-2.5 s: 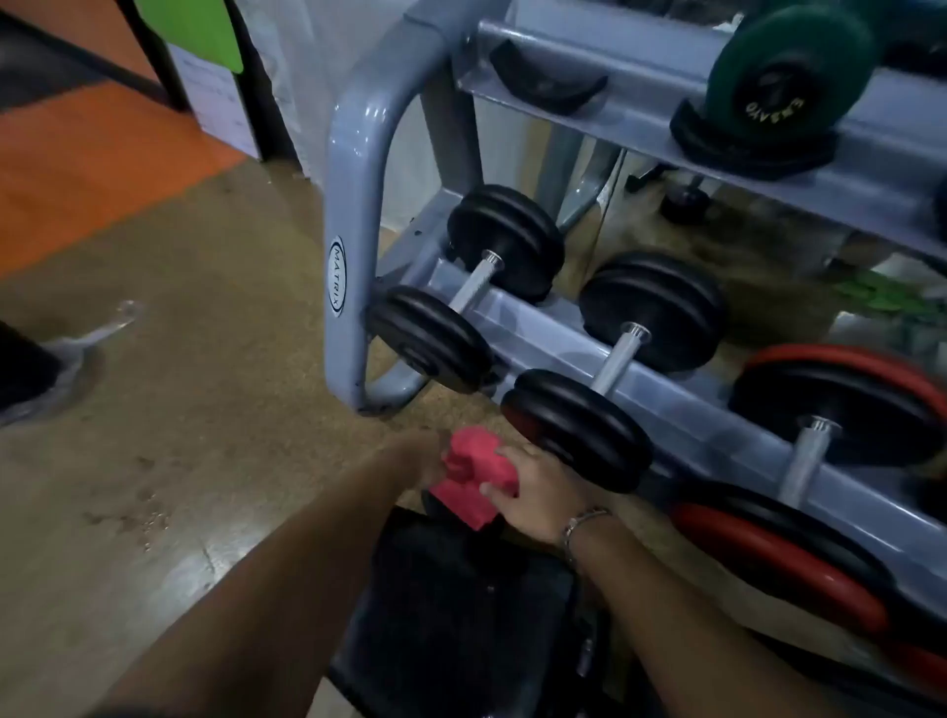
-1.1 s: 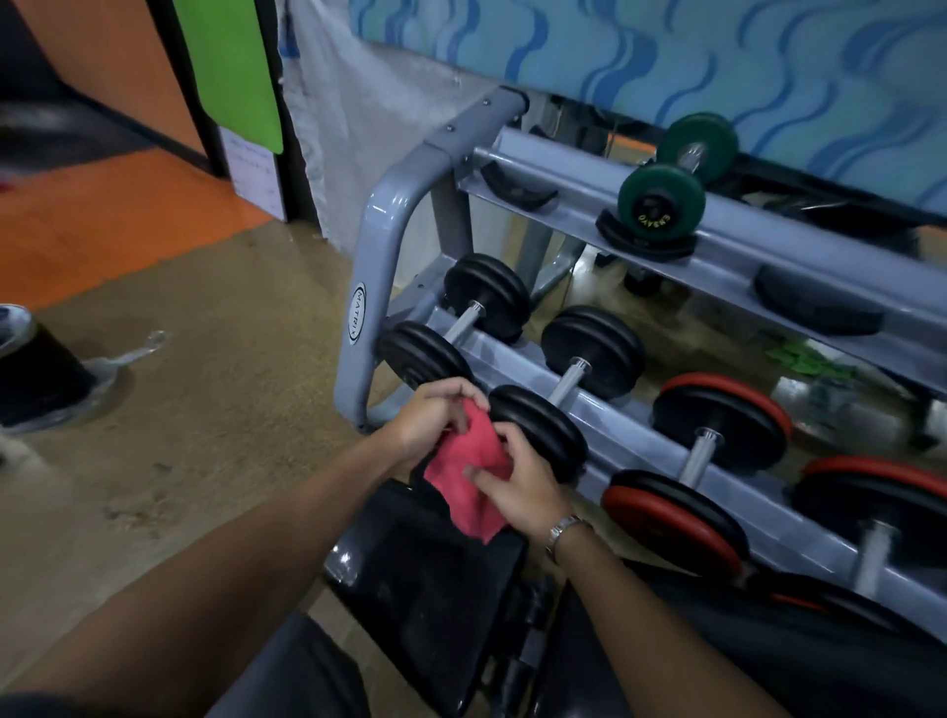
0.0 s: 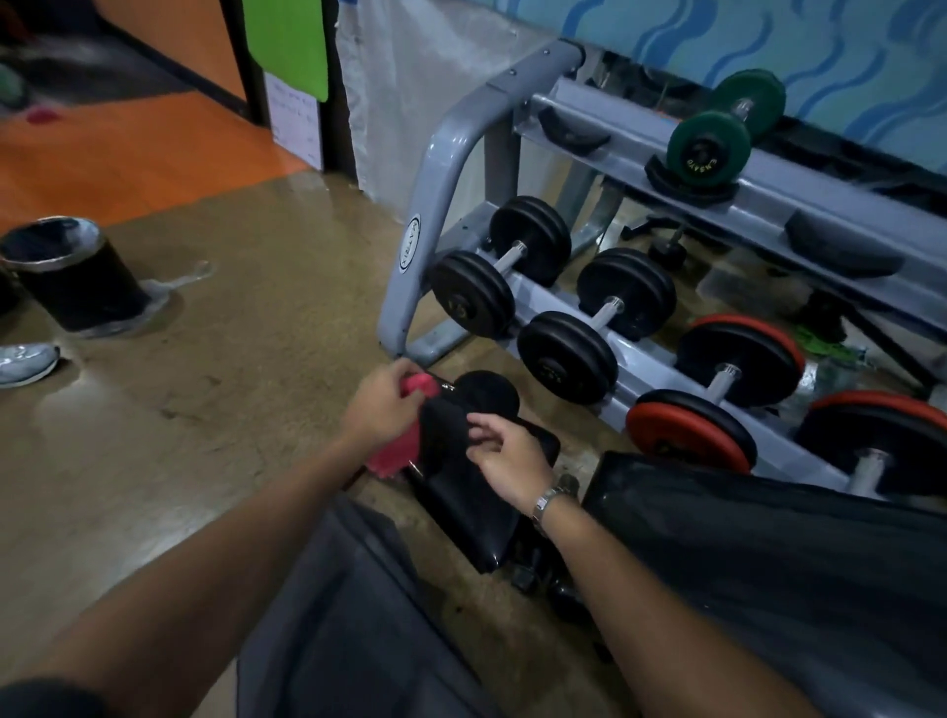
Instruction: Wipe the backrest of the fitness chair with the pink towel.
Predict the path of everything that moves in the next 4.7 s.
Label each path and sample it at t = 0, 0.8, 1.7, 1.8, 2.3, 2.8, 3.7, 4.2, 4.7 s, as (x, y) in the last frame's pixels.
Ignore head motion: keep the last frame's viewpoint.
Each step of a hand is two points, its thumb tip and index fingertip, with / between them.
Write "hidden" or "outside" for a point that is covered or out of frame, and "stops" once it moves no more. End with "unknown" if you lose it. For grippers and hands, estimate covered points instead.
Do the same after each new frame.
pink towel: (401, 432) (376, 402) (381, 398) (388, 397) (404, 392) (405, 381) (405, 418) (391, 436) (398, 430)
left hand: (417, 393)/(423, 384) (378, 417)/(384, 403) (390, 380)/(400, 376) (401, 381)/(413, 375) (417, 379)/(425, 379) (407, 370)/(419, 365) (410, 416)/(426, 410) (390, 429)/(415, 427) (409, 399)/(422, 389)
right hand: (472, 449)/(465, 415) (501, 455)/(500, 433) (501, 460)/(507, 434) stops

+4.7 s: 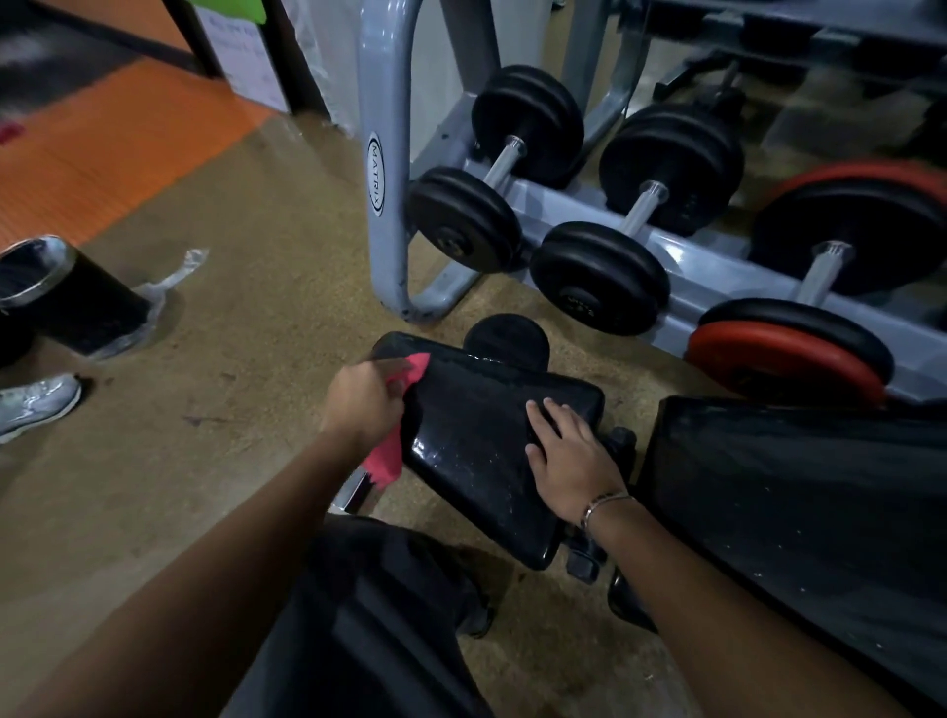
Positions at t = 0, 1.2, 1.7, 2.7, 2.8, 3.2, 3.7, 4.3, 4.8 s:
pink towel: (392, 422) (414, 360) (413, 363) (419, 389) (411, 387) (413, 393) (403, 405) (398, 416) (409, 427)
left hand: (397, 381)/(413, 363) (458, 359)/(454, 357) (448, 357)/(453, 352) (461, 387)/(470, 382) (449, 382)/(450, 375) (446, 390)/(441, 384) (447, 393)/(437, 396) (419, 411)/(425, 404) (437, 421)/(435, 415)
right hand: (531, 437)/(534, 396) (535, 440)/(537, 397) (535, 439)/(536, 396) (547, 460)/(535, 416) (556, 473)/(538, 428) (565, 489)/(544, 436) stops

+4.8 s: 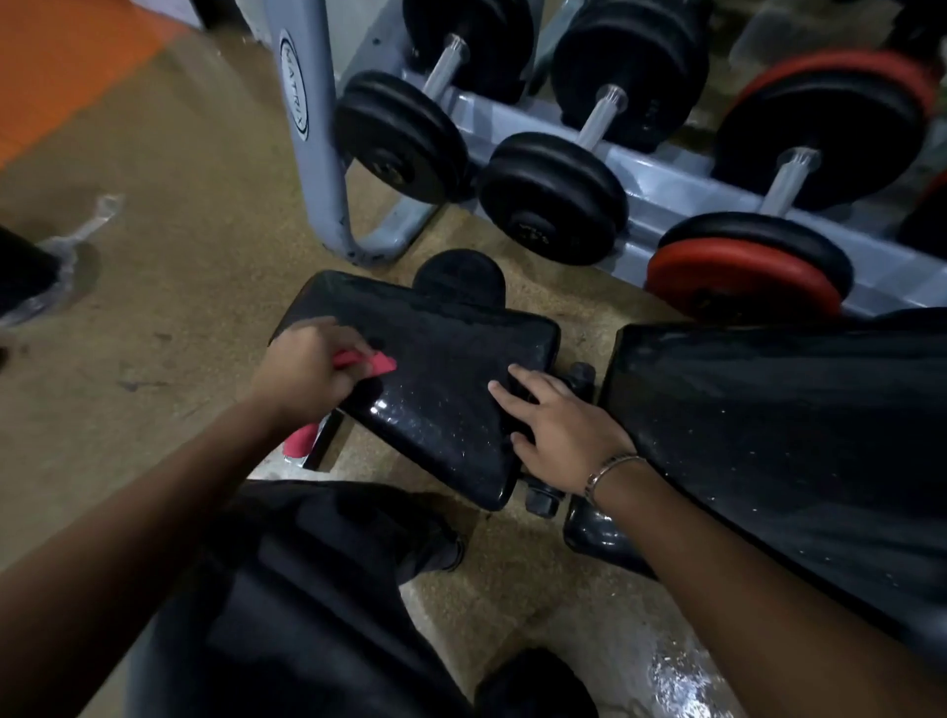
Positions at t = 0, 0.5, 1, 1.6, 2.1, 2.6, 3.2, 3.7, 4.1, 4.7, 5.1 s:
pink towel: (343, 378) (341, 385) (370, 386) (358, 395) (370, 323) (413, 324) (420, 341) (404, 369) (402, 376) (393, 416) (409, 422)
left hand: (374, 369)/(372, 362) (359, 372)/(369, 365) (388, 374)/(393, 372) (393, 376)/(386, 375) (413, 319)/(425, 323) (442, 308)/(444, 312) (449, 332)/(459, 328) (432, 354)/(440, 350) (423, 361)/(433, 355) (417, 402)/(432, 403) (420, 409)/(434, 407)

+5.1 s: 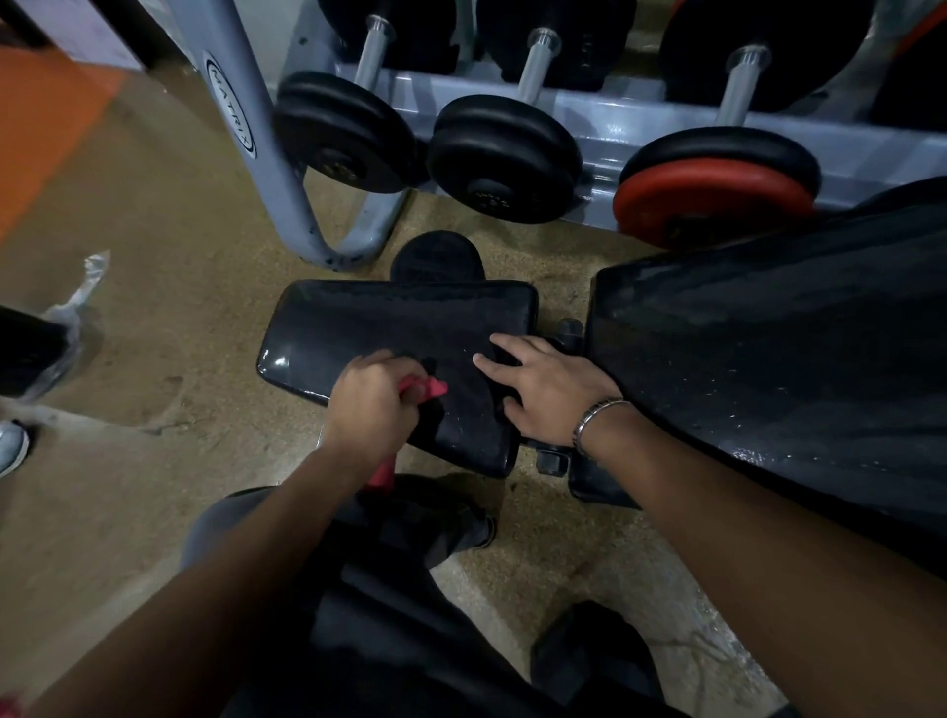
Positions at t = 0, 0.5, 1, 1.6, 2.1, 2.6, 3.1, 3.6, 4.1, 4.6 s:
pink towel: (402, 407) (451, 434) (459, 434) (459, 425) (449, 401) (426, 357) (429, 339) (428, 328) (426, 299) (444, 300)
left hand: (411, 393)/(423, 389) (455, 432)/(470, 428) (472, 422)/(481, 415) (475, 408)/(479, 404) (475, 420)/(491, 415) (438, 340)/(464, 338) (452, 334)/(471, 335) (448, 313)/(464, 315) (466, 290)/(488, 294) (481, 284)/(496, 285)
right hand: (502, 392)/(473, 345) (505, 394)/(475, 348) (508, 391)/(476, 347) (543, 376)/(514, 353) (541, 384)/(525, 386) (536, 378)/(519, 382) stops

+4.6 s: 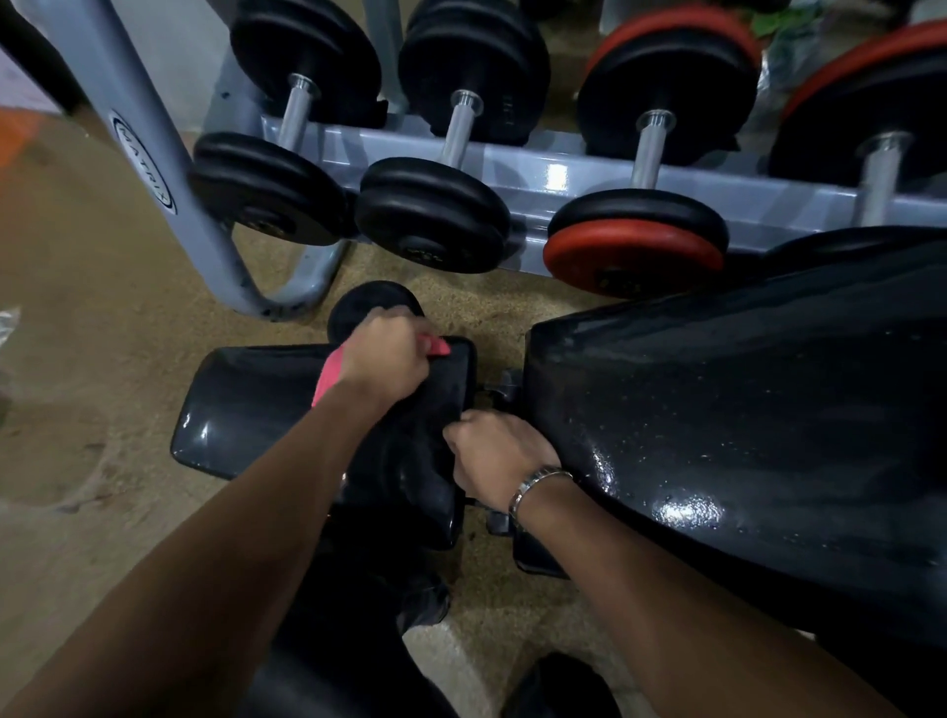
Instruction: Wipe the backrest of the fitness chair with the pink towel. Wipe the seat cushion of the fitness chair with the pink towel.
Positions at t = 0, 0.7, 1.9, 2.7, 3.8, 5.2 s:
pink towel: (377, 361) (392, 367) (380, 395) (400, 471) (510, 533) (523, 484)
left hand: (414, 342)/(431, 342) (440, 357)/(453, 356) (442, 391)/(448, 391) (453, 477)/(471, 482) (545, 491)/(544, 497) (532, 446)/(535, 425)
right hand: (467, 444)/(456, 446) (466, 445)/(456, 445) (467, 418)/(456, 431) (528, 441)/(523, 430) (677, 445)/(649, 436) (681, 443)/(665, 435)

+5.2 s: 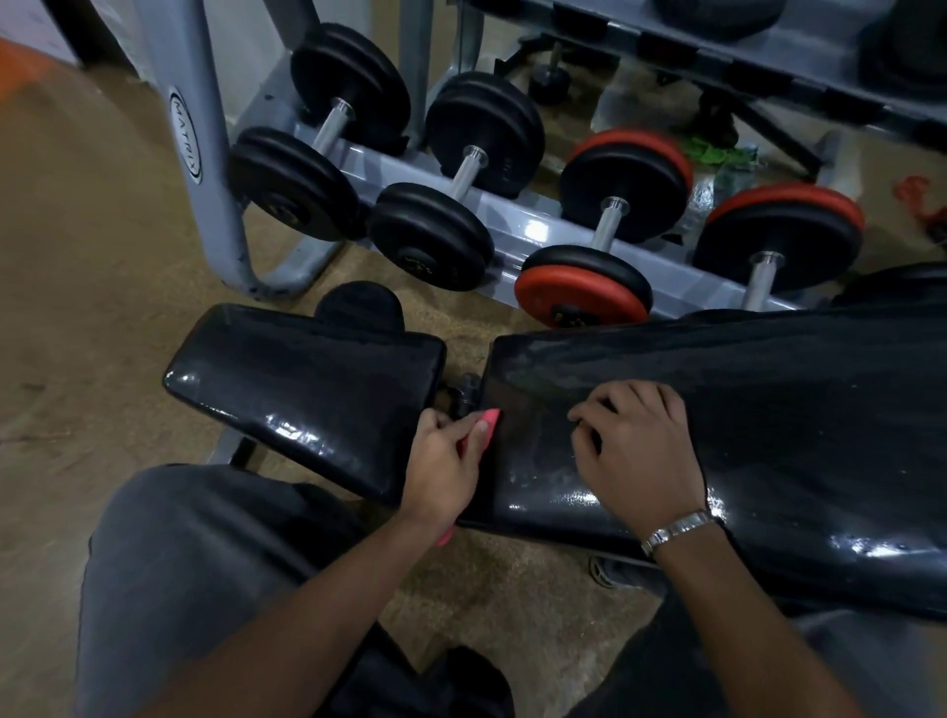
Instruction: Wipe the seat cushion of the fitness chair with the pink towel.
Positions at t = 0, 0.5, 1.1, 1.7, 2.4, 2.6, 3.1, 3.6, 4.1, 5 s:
pink towel: (471, 452) (478, 460) (476, 433) (501, 385) (501, 379) (508, 387) (491, 405) (496, 434) (519, 444) (555, 370)
left hand: (484, 420)/(488, 408) (490, 416)/(492, 414) (481, 384)/(484, 365) (508, 345)/(513, 329) (503, 335)/(505, 323) (511, 365)/(519, 342) (493, 380)/(498, 355) (498, 400)/(498, 381) (526, 419)/(526, 391) (560, 353)/(568, 337)
right hand: (592, 425)/(583, 422) (591, 427)/(584, 425) (589, 427)/(582, 428) (591, 423)/(584, 424) (590, 425)/(581, 426) (592, 426)/(583, 426) (591, 421)/(582, 421) (589, 427)/(578, 427) (664, 419)/(655, 402) (660, 417)/(654, 403)

